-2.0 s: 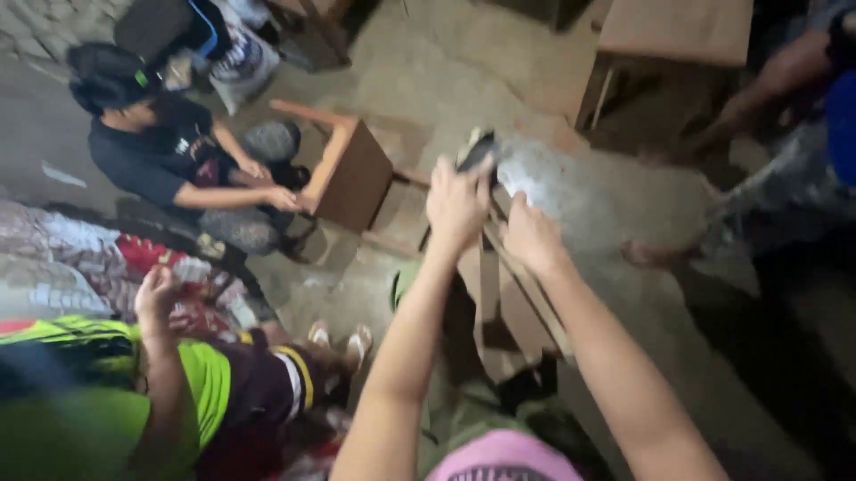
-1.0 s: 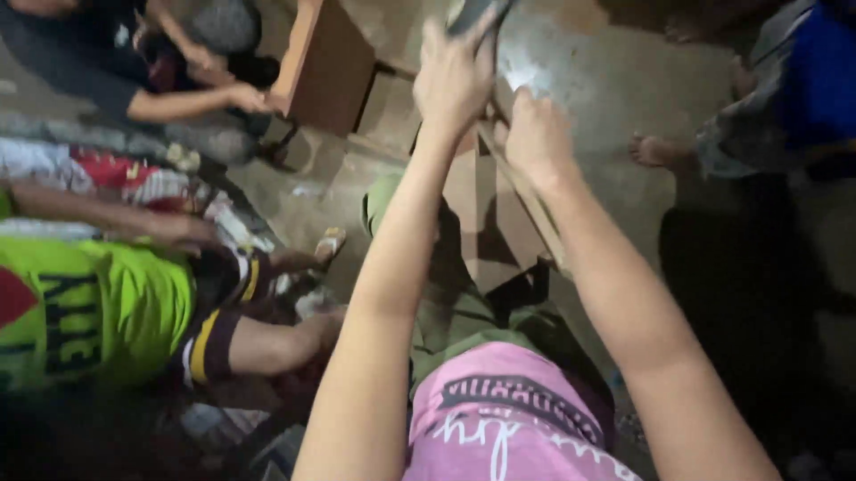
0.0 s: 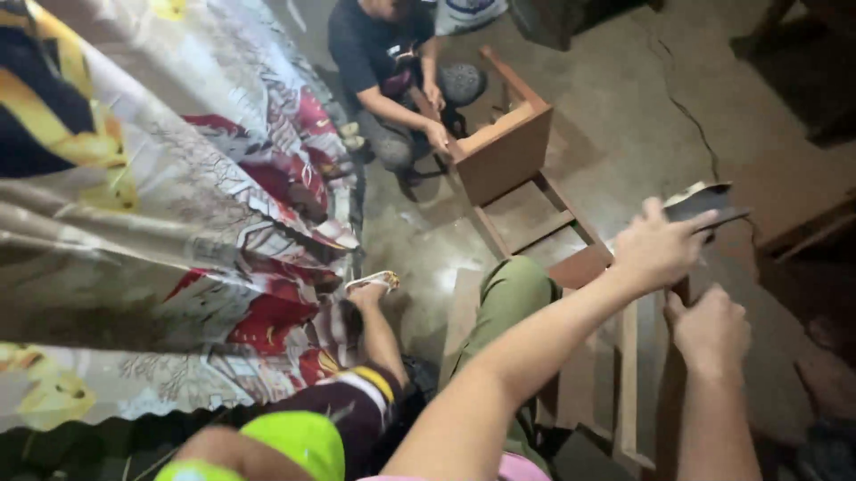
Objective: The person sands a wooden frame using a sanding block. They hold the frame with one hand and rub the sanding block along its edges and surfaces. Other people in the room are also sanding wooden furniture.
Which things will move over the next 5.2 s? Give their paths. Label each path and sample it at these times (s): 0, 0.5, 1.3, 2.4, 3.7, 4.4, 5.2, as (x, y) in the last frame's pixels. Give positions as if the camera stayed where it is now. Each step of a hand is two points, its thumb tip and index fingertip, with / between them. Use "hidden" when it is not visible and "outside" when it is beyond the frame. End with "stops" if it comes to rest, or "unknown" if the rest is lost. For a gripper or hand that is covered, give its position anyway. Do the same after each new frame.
folded dark gray sandpaper: (701, 207) (699, 209) (718, 234) (714, 208) (683, 228) (678, 219) (716, 203)
pale unfinished wooden chair: (655, 367) (652, 363) (643, 366) (639, 362) (629, 370) stops
left hand: (706, 238)/(714, 215) (710, 238)/(716, 214) (704, 259)/(715, 253) (687, 235)/(718, 223) (664, 235)/(682, 221) (665, 246)/(683, 222) (699, 235)/(716, 218)
right hand: (671, 296)/(697, 309) (671, 295)/(704, 305) (672, 303)/(695, 298) (658, 292)/(684, 293) stops

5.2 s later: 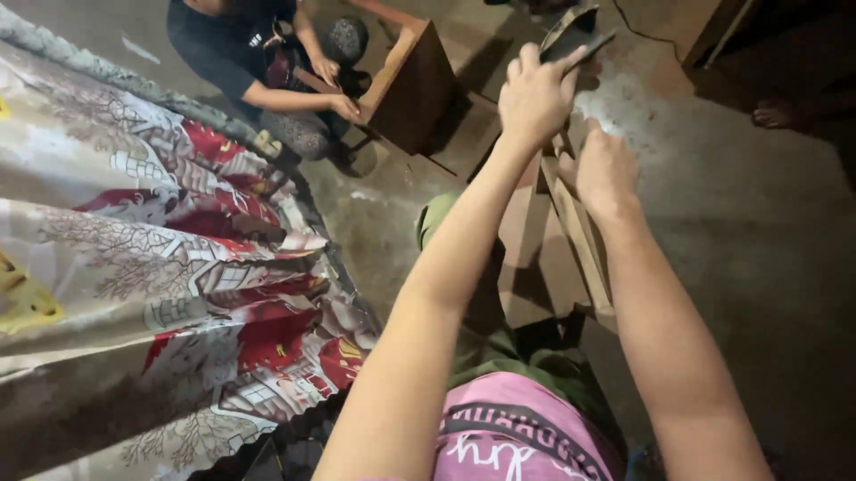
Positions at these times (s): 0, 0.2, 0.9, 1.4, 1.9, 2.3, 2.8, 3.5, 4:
folded dark gray sandpaper: (572, 37) (569, 60) (553, 75) (549, 50) (528, 84) (569, 55) (569, 51) (551, 59) (483, 56)
pale unfinished wooden chair: (572, 234) (575, 230) (572, 233) (573, 226) (575, 228) (575, 217) (572, 223) (570, 233) (573, 216)
left hand: (572, 78)/(581, 52) (567, 94)/(579, 64) (557, 102)/(565, 76) (552, 79)/(556, 60) (532, 100)/(533, 96) (560, 86)/(576, 65) (557, 85)/(579, 67) (542, 89)/(563, 65) (483, 108)/(506, 79)

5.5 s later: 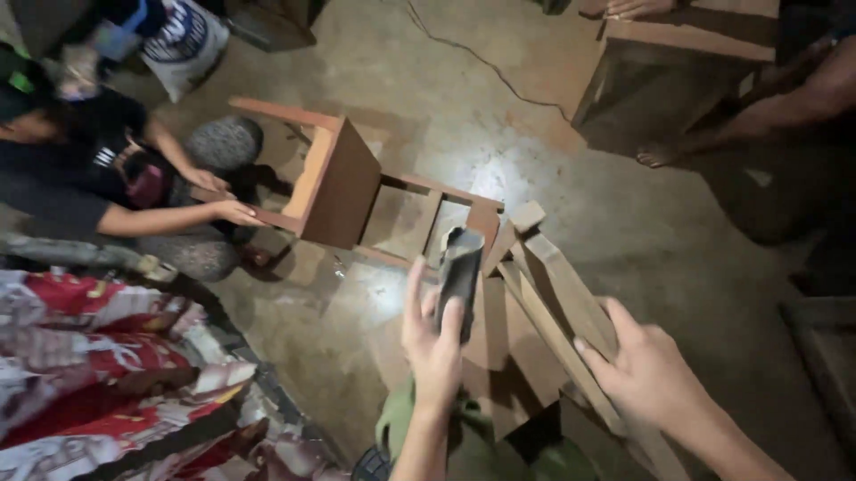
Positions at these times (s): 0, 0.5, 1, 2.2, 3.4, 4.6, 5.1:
folded dark gray sandpaper: (459, 274) (541, 242) (537, 248) (554, 252) (542, 233) (516, 250) (543, 236)
pale unfinished wooden chair: (562, 314) (587, 379) (572, 374) (570, 376) (554, 324) (544, 337) (554, 340)
left hand: (453, 299)/(424, 262) (517, 268)/(538, 248) (517, 278)/(541, 250) (525, 270)/(555, 252) (511, 273)/(538, 235) (494, 289)/(513, 244) (498, 279)/(526, 235)
right hand: (580, 344)/(584, 317) (584, 359)/(591, 306) (554, 296)/(570, 289) (548, 297)/(565, 296) (536, 287)/(567, 287) (547, 290)/(573, 291) (550, 295)/(579, 296)

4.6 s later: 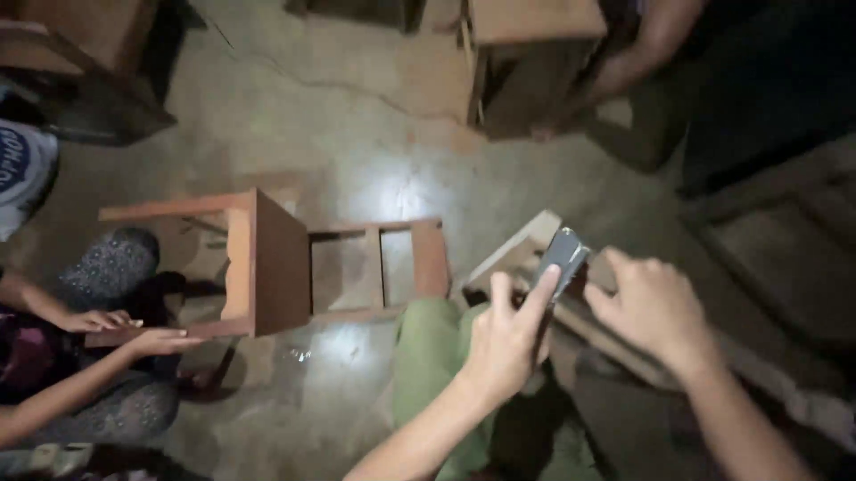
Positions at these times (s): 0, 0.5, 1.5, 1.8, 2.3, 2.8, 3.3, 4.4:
folded dark gray sandpaper: (560, 262) (585, 238) (591, 234) (583, 257) (606, 222) (613, 231) (596, 243) (584, 249)
pale unfinished wooden chair: (609, 334) (623, 334) (624, 300) (627, 311) (634, 302) (643, 313) (634, 313) (633, 302)
left hand: (551, 308)/(558, 257) (551, 296)/(571, 244) (553, 303)/(584, 238) (559, 301)/(583, 255) (570, 276)/(602, 232) (575, 292)/(603, 243) (564, 308)/(590, 250) (548, 287)/(584, 245)
right hand: (591, 287)/(613, 278) (598, 291)/(627, 281) (621, 310)/(627, 259) (680, 354)/(724, 345) (665, 323)/(698, 313) (695, 361)/(735, 351) (692, 351)/(738, 327) (690, 346)/(722, 336)

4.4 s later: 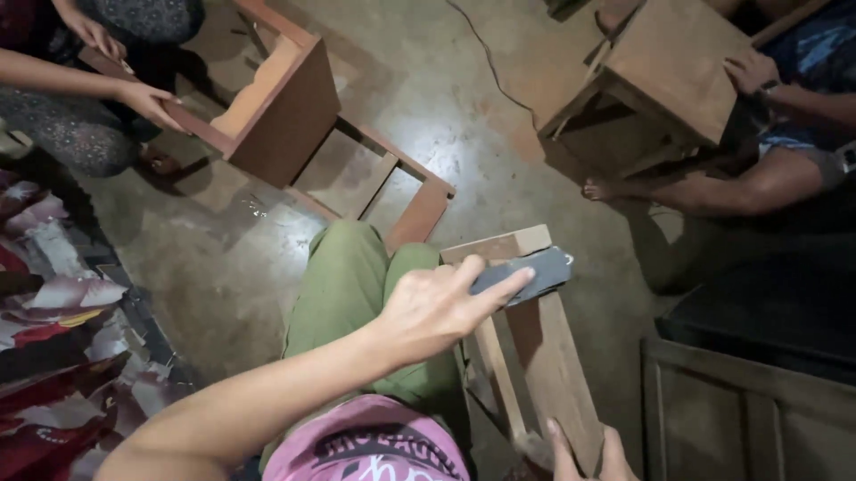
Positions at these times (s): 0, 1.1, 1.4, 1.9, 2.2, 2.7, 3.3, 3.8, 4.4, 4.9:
folded dark gray sandpaper: (530, 275) (553, 264) (538, 268) (563, 294) (557, 296) (600, 370) (637, 446) (543, 301) (573, 390) (576, 428)
pale unfinished wooden chair: (538, 358) (540, 358) (540, 353) (540, 380) (542, 370) (542, 366) (537, 403) (511, 376) stops
left hand: (478, 286)/(532, 271) (487, 283)/(544, 259) (477, 286)/(531, 260) (507, 313)/(559, 291) (505, 326)/(557, 315) (530, 366)/(578, 358) (561, 285)/(596, 243) (554, 234)/(536, 262) (548, 215)/(545, 249) (539, 216)/(532, 250)
right hand: (552, 422)/(583, 434) (550, 417)/(586, 431) (553, 416)/(580, 429) (549, 422)/(595, 429) (549, 422)/(591, 429) (547, 429)/(632, 407) (605, 452)/(643, 435) (541, 311)/(554, 304) (565, 381)/(574, 384) (564, 418)/(578, 419)

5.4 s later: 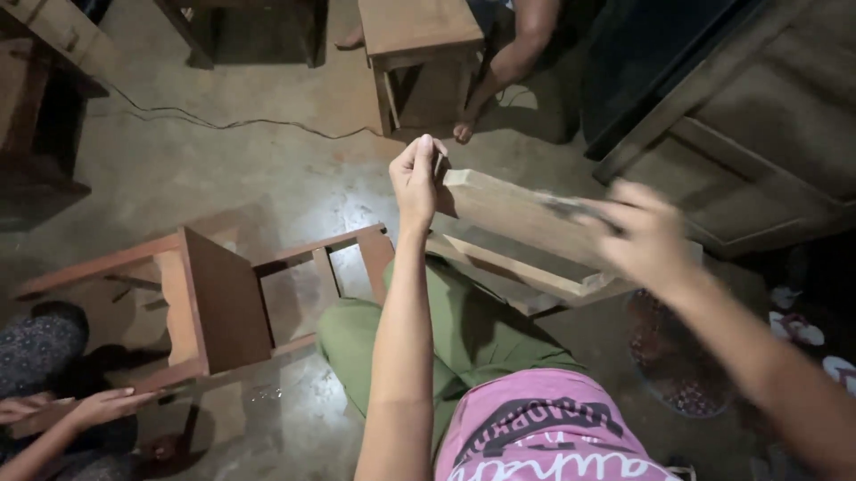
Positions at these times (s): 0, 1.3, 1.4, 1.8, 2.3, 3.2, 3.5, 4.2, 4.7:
folded dark gray sandpaper: (578, 212) (470, 178) (516, 193) (455, 170) (498, 181) (543, 182) (571, 191) (486, 166) (569, 196)
left hand: (426, 137)/(444, 165) (419, 141)/(441, 160) (418, 141)/(439, 160) (410, 143)/(442, 159) (403, 149)/(440, 164) (413, 141)/(448, 163) (420, 159)/(436, 165) (408, 146)/(443, 165) (397, 151)/(431, 161)
right hand: (582, 220)/(579, 201) (480, 181)/(476, 171) (522, 201)/(516, 185) (466, 181)/(458, 167) (504, 195)/(493, 178) (532, 194)/(546, 199) (566, 199)/(587, 208) (493, 182)/(502, 176) (566, 207)/(565, 198)

